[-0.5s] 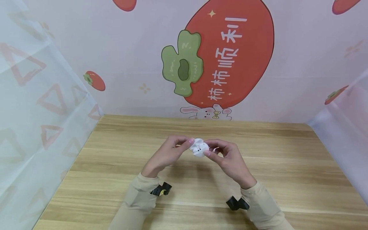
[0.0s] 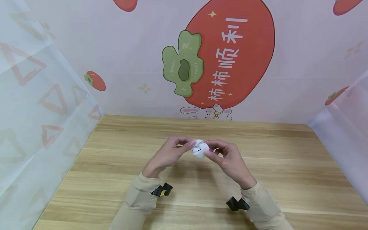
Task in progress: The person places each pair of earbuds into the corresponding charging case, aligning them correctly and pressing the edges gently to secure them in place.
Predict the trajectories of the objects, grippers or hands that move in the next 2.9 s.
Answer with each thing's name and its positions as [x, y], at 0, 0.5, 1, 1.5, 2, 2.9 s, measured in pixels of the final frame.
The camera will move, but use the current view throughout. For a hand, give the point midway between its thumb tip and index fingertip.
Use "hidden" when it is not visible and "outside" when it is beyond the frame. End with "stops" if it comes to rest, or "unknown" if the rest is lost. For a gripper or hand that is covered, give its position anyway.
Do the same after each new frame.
white round earbud charging case: [200, 149] [202, 149] [203, 148] [210, 142] [232, 142] [237, 149]
left hand: [197, 146] [199, 146] [201, 147] [193, 137] [171, 132] [163, 131]
right hand: [204, 150] [205, 149] [205, 148] [213, 143] [235, 142] [241, 149]

